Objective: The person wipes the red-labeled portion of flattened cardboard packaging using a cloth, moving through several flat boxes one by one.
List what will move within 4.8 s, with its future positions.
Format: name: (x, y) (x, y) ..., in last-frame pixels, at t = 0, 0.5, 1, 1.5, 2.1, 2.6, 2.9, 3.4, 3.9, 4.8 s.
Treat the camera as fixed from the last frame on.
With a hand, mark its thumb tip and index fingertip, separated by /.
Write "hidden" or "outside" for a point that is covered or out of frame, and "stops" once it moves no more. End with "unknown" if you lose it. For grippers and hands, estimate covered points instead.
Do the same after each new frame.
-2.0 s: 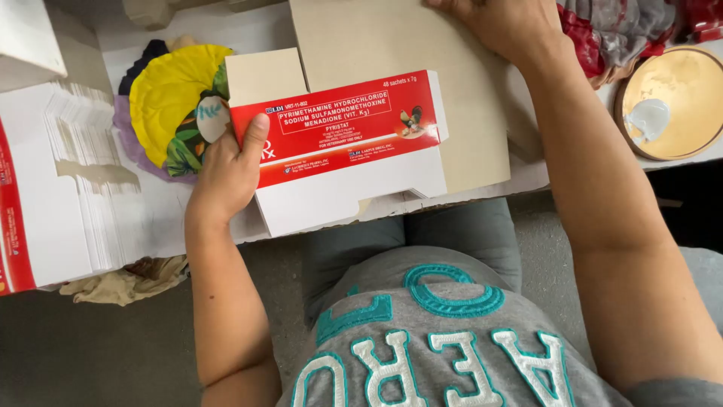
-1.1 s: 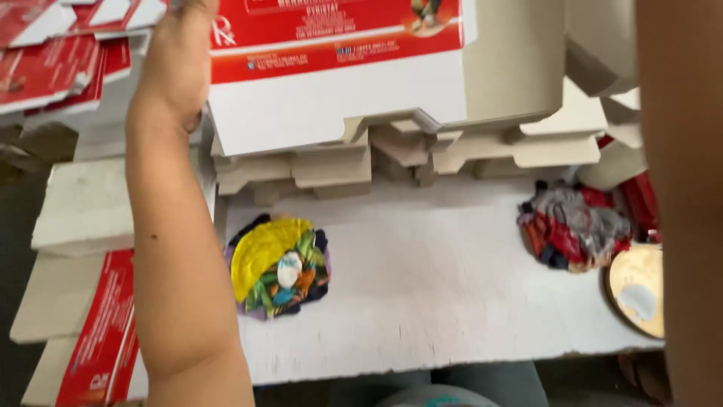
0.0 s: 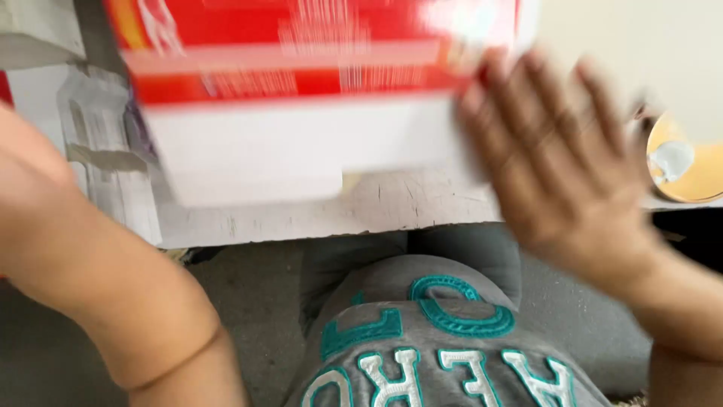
flat red-labeled carton: (384, 74) (389, 130) (393, 124) (401, 120) (392, 116) (398, 114) (400, 113) (394, 113) stops
left hand: (11, 114)/(0, 75) (300, 128)/(280, 92) (325, 143)/(285, 94) (338, 138)/(300, 86) (424, 101)/(409, 85) (432, 100)/(417, 89) (426, 99)/(414, 89) (423, 103)/(412, 92) stops
right hand: (484, 147)/(463, 92) (425, 157)/(431, 107) (418, 183)/(426, 117) (423, 188)/(432, 118) (661, 159)/(716, 131) (633, 150)/(676, 128) (473, 134)/(457, 105) (461, 125)/(432, 95) (468, 190)/(436, 164) (464, 155)/(439, 127)

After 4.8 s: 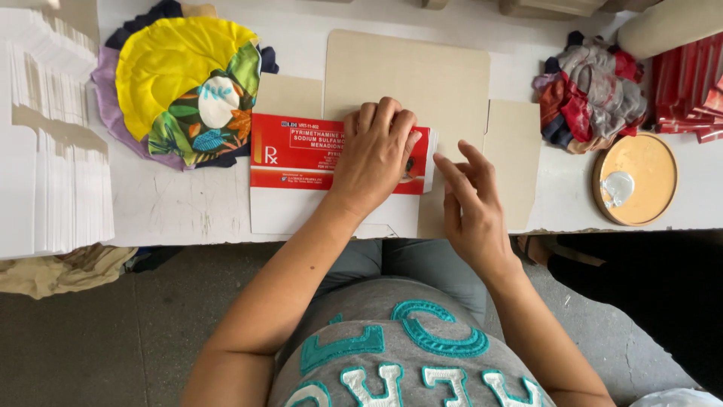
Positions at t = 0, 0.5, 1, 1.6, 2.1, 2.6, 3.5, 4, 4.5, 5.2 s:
flat red-labeled carton: (392, 141) (393, 139) (391, 143) (370, 137) (367, 144) stops
yellow floral cloth pad: (183, 88) (183, 88) (183, 88) (183, 88) (183, 88) (183, 88) (354, 101) (373, 188) (314, 196) (173, 97)
left hand: (419, 135)/(410, 125) (416, 134)/(408, 120) (413, 137)/(404, 122) (403, 128)/(402, 116) (391, 137)/(392, 124) (310, 139)/(272, 91) (337, 135)/(357, 95) (408, 186)/(416, 141) (320, 192)/(345, 152) (317, 148)/(296, 94)
right hand: (455, 187)/(438, 159) (481, 171)/(477, 148) (536, 184)/(562, 160) (467, 170)/(495, 119) (438, 164)/(436, 118) (389, 206)/(436, 120) (433, 168)/(451, 115) (433, 170)/(449, 117) (407, 180)/(445, 113) (397, 203)/(448, 114)

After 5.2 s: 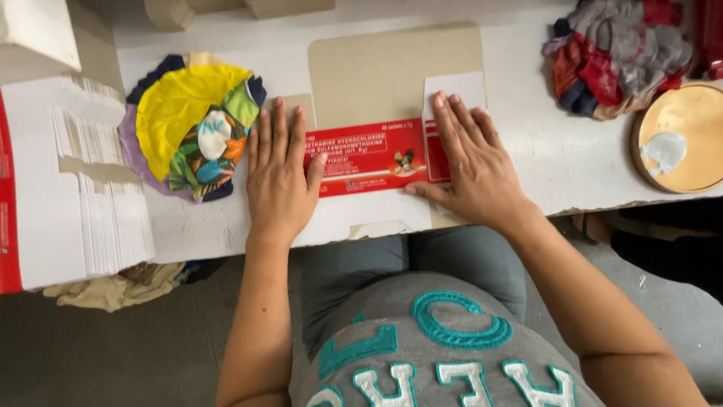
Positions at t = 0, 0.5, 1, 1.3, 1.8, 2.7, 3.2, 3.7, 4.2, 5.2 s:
left hand: (323, 151)/(295, 104) (330, 153)/(302, 103) (324, 149)/(296, 100) (298, 132)/(281, 100) (248, 139)/(231, 103) (376, 145)/(376, 111) (401, 130)/(393, 116) (403, 128)/(394, 119) (408, 134)/(395, 124) (406, 134)/(392, 127)
right hand: (407, 192)/(444, 95) (422, 134)/(447, 44) unknown

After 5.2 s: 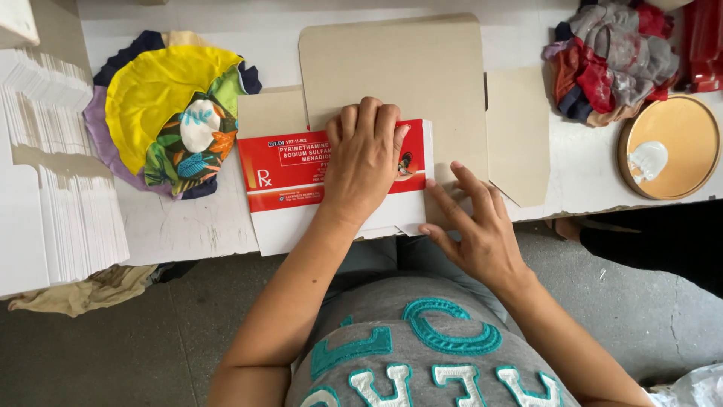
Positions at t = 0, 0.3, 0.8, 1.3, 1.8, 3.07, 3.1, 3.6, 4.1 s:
flat red-labeled carton: (392, 136) (392, 135) (393, 136) (394, 137) (395, 137) (370, 143) (370, 142) (376, 135) (371, 128)
left hand: (410, 129)/(395, 121) (406, 128)/(392, 121) (407, 130)/(394, 122) (404, 133)/(393, 122) (397, 129)/(391, 124) (406, 132)/(391, 120) (411, 137)/(395, 118) (436, 185)/(429, 102) (434, 182)/(423, 98)
right hand: (420, 228)/(430, 181) (418, 230)/(428, 185) (426, 207)/(439, 159) (422, 181)/(437, 136) (547, 164)/(583, 128) (395, 205)/(444, 98) (395, 206)/(444, 98) (457, 113)/outside unknown

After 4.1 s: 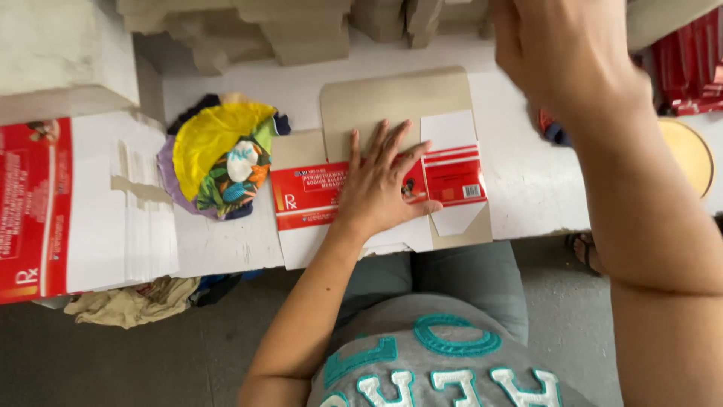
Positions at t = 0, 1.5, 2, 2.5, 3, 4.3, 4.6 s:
left hand: (439, 215)/(426, 144) (340, 180)/(310, 142) (424, 167)/(417, 159) (429, 164)/(418, 159) (430, 160)/(418, 157) (426, 163)/(413, 157) (426, 164)/(414, 158)

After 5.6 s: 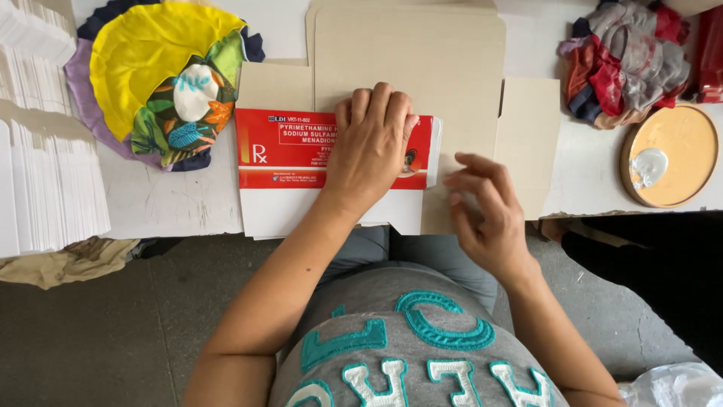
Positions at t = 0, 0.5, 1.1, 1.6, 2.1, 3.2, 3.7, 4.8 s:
flat red-labeled carton: (395, 128) (396, 128) (396, 125) (378, 126) (375, 133) (379, 128) (377, 121) (376, 121)
yellow floral cloth pad: (160, 85) (160, 85) (160, 85) (160, 85) (160, 85) (376, 154) (376, 219) (177, 54)
left hand: (417, 120)/(404, 110) (416, 118)/(404, 110) (414, 120)/(406, 114) (406, 126)/(410, 114) (396, 121)/(405, 109) (414, 147)/(426, 96) (400, 224)/(416, 188) (311, 117)/(273, 62)
right hand: (461, 194)/(453, 180) (452, 208)/(437, 195) (552, 176)/(598, 139) (452, 148)/(459, 99) (396, 199)/(459, 92) (448, 155)/(461, 92) (437, 151)/(463, 91) (398, 195)/(462, 88)

